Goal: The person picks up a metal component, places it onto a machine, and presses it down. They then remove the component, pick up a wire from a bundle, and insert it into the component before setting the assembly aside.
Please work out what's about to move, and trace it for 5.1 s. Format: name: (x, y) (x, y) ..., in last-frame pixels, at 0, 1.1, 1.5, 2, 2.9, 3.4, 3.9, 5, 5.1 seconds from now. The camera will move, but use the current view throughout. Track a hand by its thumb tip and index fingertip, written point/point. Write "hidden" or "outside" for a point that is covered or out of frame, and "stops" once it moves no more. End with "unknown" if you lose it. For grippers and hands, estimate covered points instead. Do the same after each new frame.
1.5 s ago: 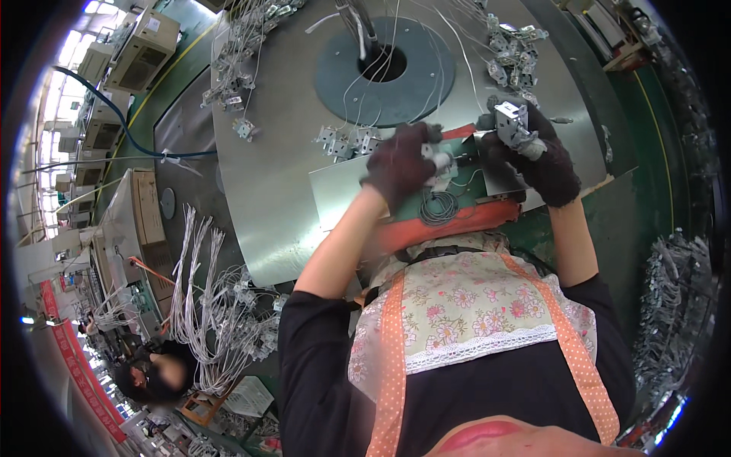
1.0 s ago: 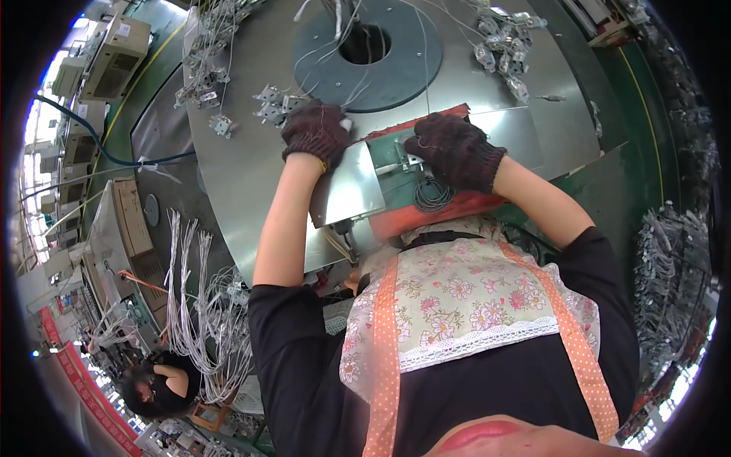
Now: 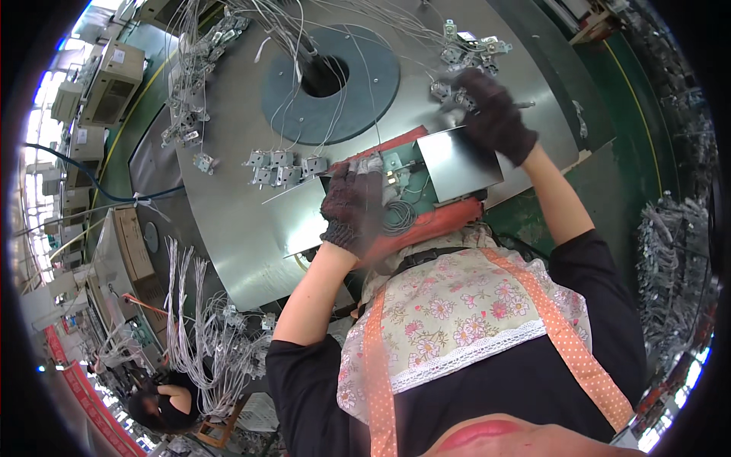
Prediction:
metal thermostat with thin wire: (386, 179) (386, 181) (383, 182) (385, 180) (385, 182) (386, 178) (385, 182) (352, 141) (348, 144)
metal thermostat with thin wire: (457, 103) (507, 83) (464, 127) (417, 119) (406, 132) (417, 126) (406, 129) (418, 139) (385, 176)
left hand: (389, 191)/(374, 163) (391, 190)/(374, 160) (390, 190)/(374, 160) (388, 189)/(372, 161) (377, 185)/(377, 173) (383, 187)/(375, 164) (390, 192)/(381, 161) (359, 157)/(354, 140) (323, 149)/(324, 141)
right hand: (445, 120)/(439, 83) (515, 85)/(497, 76) (451, 145)/(436, 86) (420, 106)/(388, 102) (423, 149)/(380, 103) (419, 139)/(395, 103) (421, 150)/(387, 99) (424, 163)/(407, 128) (398, 184)/(384, 161)

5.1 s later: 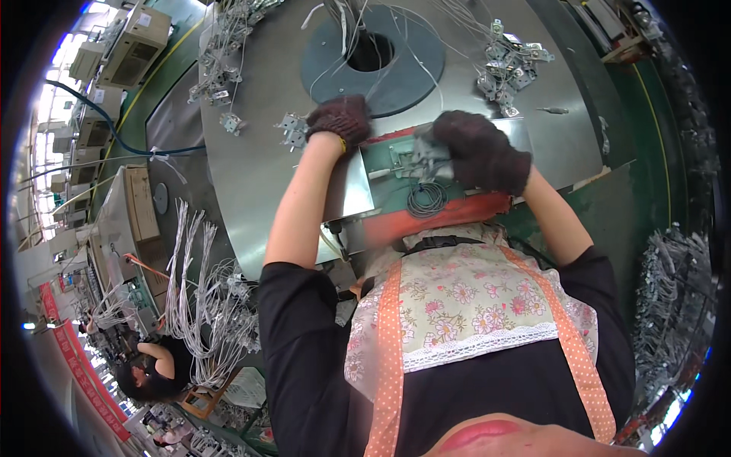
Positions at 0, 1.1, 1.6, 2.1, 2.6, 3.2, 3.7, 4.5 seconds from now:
metal thermostat with thin wire: (389, 119) (348, 138) stops
metal thermostat with thin wire: (427, 154) hidden (424, 161) stops
metal thermostat with thin wire: hidden hidden (523, 85) (520, 100) (579, 104) (570, 45) (555, 50) (555, 50)
metal thermostat with thin wire: hidden hidden hidden hidden hidden hidden (540, 80) (570, 75)
left hand: (361, 122)/(362, 114) (417, 172)/(412, 153) (424, 173)/(410, 141) stops
right hand: (438, 165)/(428, 139) (418, 187)/(402, 136) (499, 93)/(501, 63) (523, 126)/(508, 106) (554, 113)/(553, 89) (551, 57)/(554, 44) (552, 84)/(540, 67) (573, 72)/(564, 64)

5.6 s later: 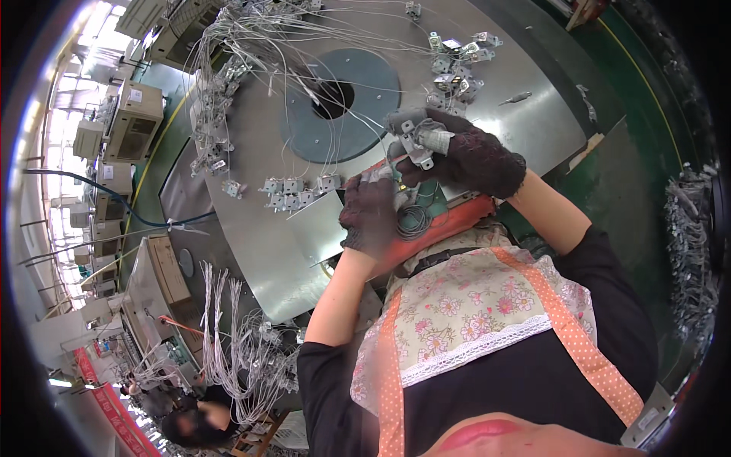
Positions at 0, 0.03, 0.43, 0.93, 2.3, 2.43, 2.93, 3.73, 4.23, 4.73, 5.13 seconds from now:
metal thermostat with thin wire: (399, 189) (398, 188) (398, 188) (400, 187) (332, 169) (333, 171) (338, 179) stops
metal thermostat with thin wire: (413, 142) (413, 144) (417, 148) (415, 145) (390, 187) (385, 191) (400, 186) stops
metal thermostat with thin wire: hidden hidden hidden hidden hidden hidden hidden (469, 90) (464, 77) (505, 83) (514, 136)
left hand: (402, 196)/(390, 173) (401, 195)/(391, 173) (396, 197)/(390, 172) (397, 196)/(388, 173) (335, 174)/(323, 162) (367, 189)/(359, 175) (393, 198)/(390, 176) (401, 198)/(384, 173) (401, 200)/(382, 175) (397, 199)/(384, 172) (394, 195)/(384, 170)
right hand: (423, 135)/(394, 123) (425, 138)/(394, 124) (427, 164)/(393, 131) (425, 162)/(394, 129) (406, 191)/(386, 172) (402, 202)/(372, 163) (413, 171)/(388, 146) (474, 97)/(463, 78) (472, 77)/(459, 59) (508, 90)/(496, 76) (544, 119)/(479, 93)

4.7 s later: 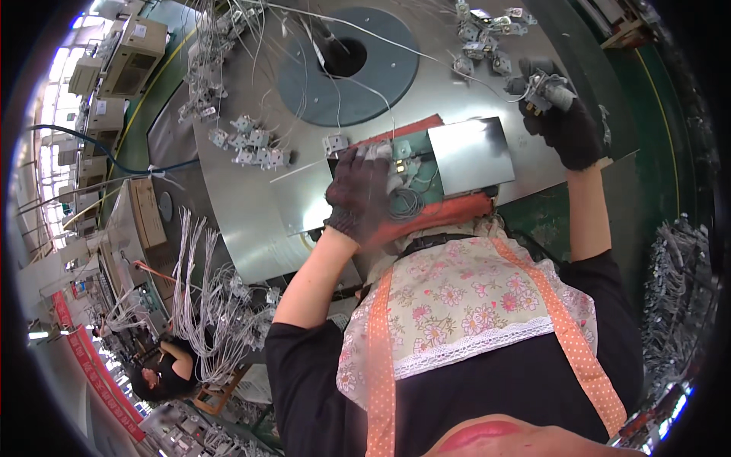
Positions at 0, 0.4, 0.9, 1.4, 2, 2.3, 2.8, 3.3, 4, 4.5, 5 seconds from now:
metal thermostat with thin wire: (396, 167) (395, 167) (396, 168) (397, 167) (397, 167) (397, 167) (397, 170) (397, 169) (379, 133) (345, 144) (311, 157)
metal thermostat with thin wire: (541, 91) (543, 158) (431, 109) (432, 116) (441, 110) (440, 113) (429, 123) (430, 127) (424, 142) (389, 164) (391, 166)
left hand: (394, 179)/(386, 147) (392, 175)/(386, 146) (398, 179)/(386, 149) (392, 176)/(386, 154) (392, 174)/(386, 152) (389, 174)/(387, 151) (400, 176)/(399, 151) (387, 176)/(386, 147) (389, 143)/(383, 124) (330, 130)/(321, 118) (393, 179)/(389, 158)
right hand: (543, 100)/(533, 81) (581, 152)/(518, 100) (459, 99)/(415, 78) (438, 139)/(414, 86) (441, 121)/(424, 87) (445, 125)/(422, 88) (448, 143)/(415, 94) (439, 145)/(412, 100) (428, 172)/(414, 133) (408, 167)/(395, 157) (398, 192)/(384, 145)

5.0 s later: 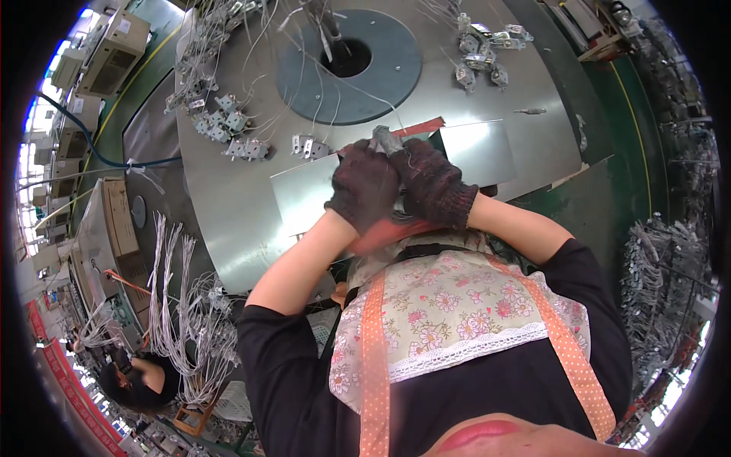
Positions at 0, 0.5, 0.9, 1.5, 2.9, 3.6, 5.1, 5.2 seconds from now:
metal thermostat with thin wire: (394, 165) (397, 168) (397, 172) (394, 169) (397, 168) (402, 166) (304, 154) (304, 154)
metal thermostat with thin wire: (465, 77) (456, 77) (466, 110) (521, 117) (455, 114) (502, 117) (404, 164) (401, 166)
right hand: (400, 191)/(387, 144) (455, 94)/(443, 74) (465, 114)/(446, 91) (518, 115)/(497, 90) (467, 130)/(430, 90) (512, 118)/(473, 98) (416, 166)/(400, 127) (450, 120)/(446, 92)

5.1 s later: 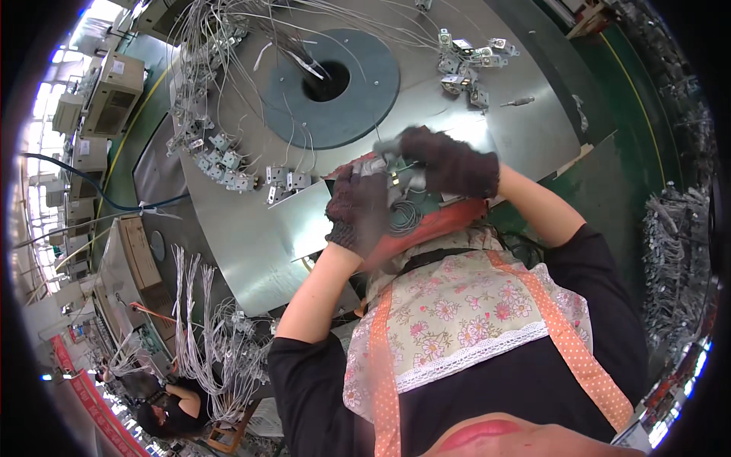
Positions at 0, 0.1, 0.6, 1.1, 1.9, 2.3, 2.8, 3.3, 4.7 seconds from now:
metal thermostat with thin wire: (477, 96) (475, 96) (466, 95) (466, 108) (466, 108) (469, 117) (508, 111) (503, 137) (438, 122)
right hand: (407, 179)/(386, 143) (436, 128)/(427, 100) (468, 96)/(456, 83) (478, 41)/(475, 64) (532, 108)/(519, 82) (494, 141)/(471, 118) (513, 137)/(496, 113) (507, 141)/(480, 116) (447, 147)/(417, 89)

